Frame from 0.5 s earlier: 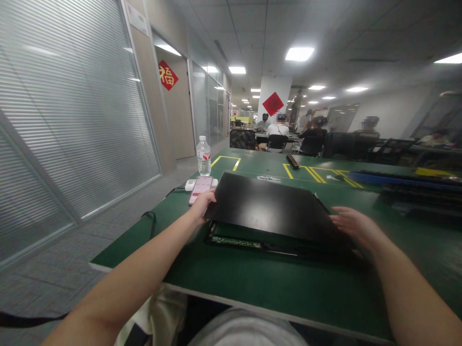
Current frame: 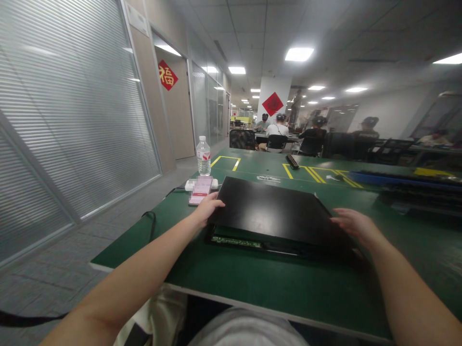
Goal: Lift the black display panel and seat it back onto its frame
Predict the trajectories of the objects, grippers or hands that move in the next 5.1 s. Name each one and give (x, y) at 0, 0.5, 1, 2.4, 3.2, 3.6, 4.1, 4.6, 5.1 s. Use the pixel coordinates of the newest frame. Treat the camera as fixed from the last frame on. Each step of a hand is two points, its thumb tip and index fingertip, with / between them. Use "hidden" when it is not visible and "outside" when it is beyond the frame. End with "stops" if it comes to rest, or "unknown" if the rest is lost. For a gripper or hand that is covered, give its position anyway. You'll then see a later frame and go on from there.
left hand: (226, 206)/(228, 196) (231, 208)/(229, 198) (231, 207)/(229, 198) (230, 207)/(228, 198) (229, 208)/(226, 199) (229, 208)/(227, 197) (229, 202)/(230, 195) (230, 204)/(231, 197) (227, 208)/(228, 208)

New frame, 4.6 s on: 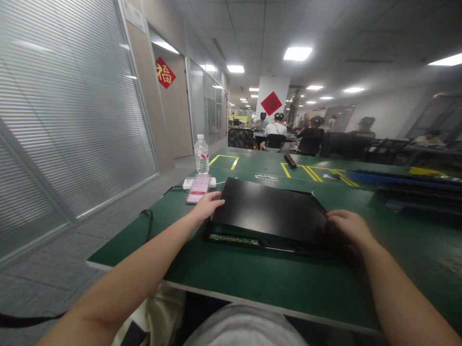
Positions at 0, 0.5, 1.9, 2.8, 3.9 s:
left hand: (228, 202)/(229, 196) (225, 206)/(226, 207) (225, 211)/(225, 208) (224, 212)/(224, 206) (223, 235)/(235, 215)

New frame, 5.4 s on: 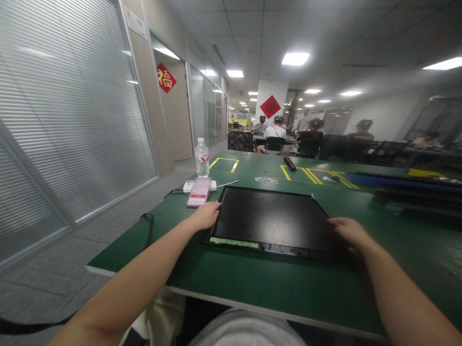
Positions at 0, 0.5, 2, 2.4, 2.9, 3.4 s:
black display panel: (269, 218) (269, 219) (272, 214) (273, 211) (274, 206) (281, 204)
left hand: (218, 211)/(224, 208) (216, 211)/(224, 204) (229, 207)/(228, 195) (229, 206)/(229, 194) (230, 203)/(230, 186) (224, 200)/(226, 187)
right hand: (336, 233)/(325, 223) (335, 231)/(324, 223) (334, 230)/(326, 224) (334, 230)/(326, 224) (331, 219)/(329, 217) unknown

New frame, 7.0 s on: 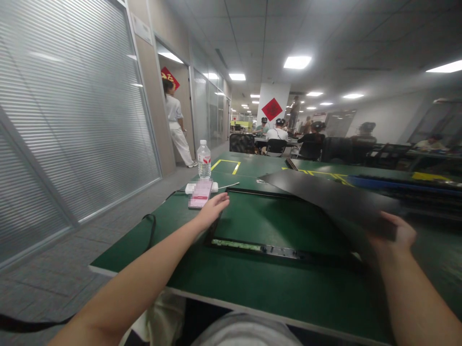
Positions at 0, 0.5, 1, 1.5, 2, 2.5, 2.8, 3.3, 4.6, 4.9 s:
black display panel: hidden (300, 202) (279, 206) (266, 206) (270, 213) (272, 216) stops
left hand: (229, 201)/(229, 195) (224, 195)/(229, 195) (219, 196)/(223, 189) (216, 199)/(223, 188) (222, 209)/(227, 199) (225, 212)/(229, 204) (227, 214)/(229, 205) (227, 215)/(230, 204) (228, 213)/(227, 205) (231, 211)/(227, 202)

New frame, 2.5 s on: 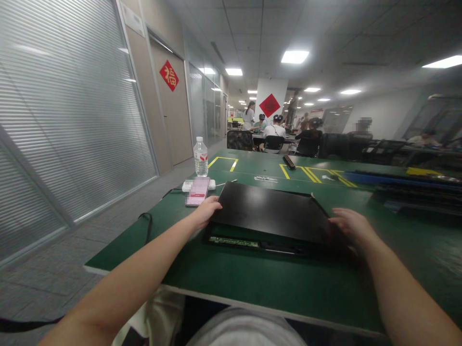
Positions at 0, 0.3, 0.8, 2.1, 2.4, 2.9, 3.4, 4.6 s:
left hand: (223, 209)/(227, 201) (224, 211)/(227, 203) (225, 212)/(228, 201) (225, 210)/(225, 202) (228, 208)/(224, 199) (227, 212)/(225, 208) (224, 215)/(223, 211) (221, 213)/(222, 211)
right hand: (334, 212)/(332, 211) (332, 213)/(331, 213) (330, 217)/(328, 215) (332, 219)/(328, 218) stops

